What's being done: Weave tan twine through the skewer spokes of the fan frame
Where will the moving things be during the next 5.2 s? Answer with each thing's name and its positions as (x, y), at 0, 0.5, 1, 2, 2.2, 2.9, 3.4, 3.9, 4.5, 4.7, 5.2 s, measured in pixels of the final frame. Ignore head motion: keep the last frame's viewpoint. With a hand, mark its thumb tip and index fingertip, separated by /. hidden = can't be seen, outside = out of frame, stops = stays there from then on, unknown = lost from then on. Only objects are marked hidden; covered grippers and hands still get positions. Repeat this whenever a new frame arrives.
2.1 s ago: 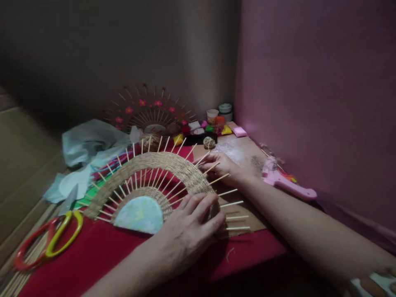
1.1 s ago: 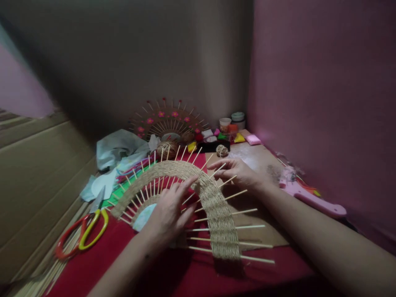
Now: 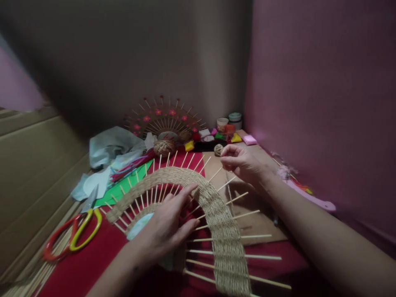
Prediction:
woven skewer fan frame with blue hub: (168, 199) (173, 199) (170, 196) (181, 203) (181, 203) (184, 203) (185, 202) (187, 203) (189, 205) stops
small ball of tan twine: (218, 150) (225, 153) (223, 152) hidden hidden (222, 164) hidden hidden hidden hidden hidden
left hand: (193, 218)/(198, 184) (198, 220)/(201, 185) (192, 219)/(191, 183) (205, 234)/(211, 200) (205, 234)/(211, 200) (208, 231)/(212, 197) (207, 232)/(212, 198) (212, 242)/(222, 209) (217, 245)/(231, 214) (218, 247)/(231, 215) (218, 248)/(232, 216)
right hand: (221, 160)/(226, 157) (210, 175)/(213, 170) (218, 170)/(217, 169) (218, 154)/(220, 157) (217, 154)/(219, 157) (208, 184)/(208, 179) (207, 178)/(207, 176) (208, 163)/(210, 164) (213, 155)/(212, 155) stops

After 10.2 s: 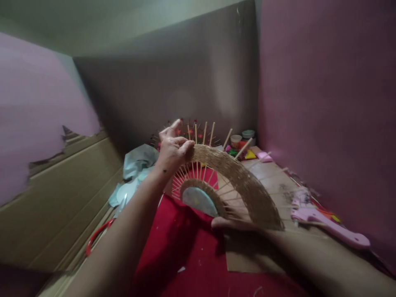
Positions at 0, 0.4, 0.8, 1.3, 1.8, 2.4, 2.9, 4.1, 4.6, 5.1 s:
woven skewer fan frame with blue hub: (208, 175) (205, 162) (196, 175) (204, 189) (203, 190) (200, 191) (211, 183) (212, 182) stops

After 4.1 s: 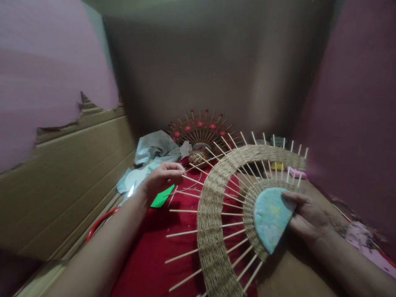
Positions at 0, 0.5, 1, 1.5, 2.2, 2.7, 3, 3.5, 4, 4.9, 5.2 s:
woven skewer fan frame with blue hub: (240, 190) (240, 189) (240, 188) (241, 187) (241, 185) (245, 184) (240, 180) (244, 174) (244, 172) (243, 174) (242, 175)
left hand: (182, 174)/(182, 178) (191, 188)/(195, 188) (186, 177)/(193, 180) (187, 179)/(192, 179) (191, 183)/(201, 174) (206, 191)/(214, 180) (205, 182)/(211, 171) (187, 177)/(196, 175) (179, 177)/(183, 176) (178, 187)/(186, 181) (198, 192)/(203, 180)
right hand: (278, 197)/(271, 189) (278, 195)/(273, 187) (280, 193)/(271, 180) (279, 192)/(273, 180) (279, 192)/(273, 180) (281, 189)/(279, 181) (274, 202)/(269, 191) (275, 196)/(266, 181) stops

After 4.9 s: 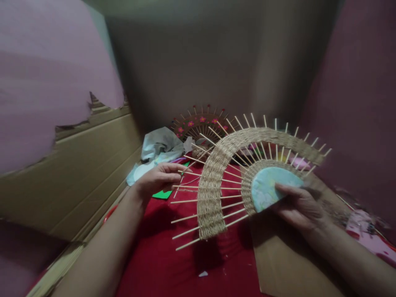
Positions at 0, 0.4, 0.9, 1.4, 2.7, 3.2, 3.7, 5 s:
woven skewer fan frame with blue hub: (244, 165) (244, 167) (244, 175) (246, 182) (249, 185) (250, 184) (250, 186) (252, 180)
left hand: (182, 178)/(189, 172) (200, 182)/(206, 171) (204, 186)/(210, 171) unknown
right hand: (272, 187)/(270, 172) (271, 189)/(270, 172) (259, 192)/(257, 182) (234, 224)/(227, 200) (235, 221)/(227, 192) (234, 220)/(226, 190) (234, 218)/(227, 191) (235, 209)/(231, 185)

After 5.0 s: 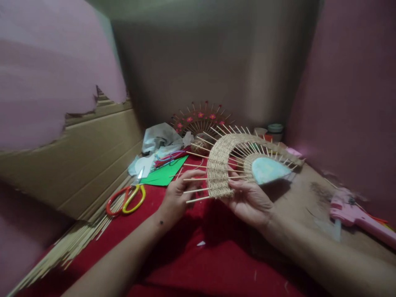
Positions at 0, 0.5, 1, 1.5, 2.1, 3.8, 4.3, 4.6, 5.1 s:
woven skewer fan frame with blue hub: (244, 158) (241, 165) (240, 166) (242, 166) (236, 163) (250, 153) (247, 156) (246, 157) (244, 160)
left hand: (202, 183)/(203, 175) (204, 198)/(210, 189) (205, 207)/(207, 214) (185, 211)/(192, 215) (176, 202)/(178, 200) (207, 141)/(206, 145) (201, 192)/(208, 177) (214, 213)/(220, 218) (202, 226)/(207, 220)
right hand: (228, 183)/(225, 164) (219, 196)/(215, 192) (218, 195)/(208, 185) (219, 197)/(213, 192) (208, 186)/(207, 180) (221, 181)/(215, 181) (220, 183)/(214, 184) (219, 184)/(209, 184) (217, 190)/(209, 190)

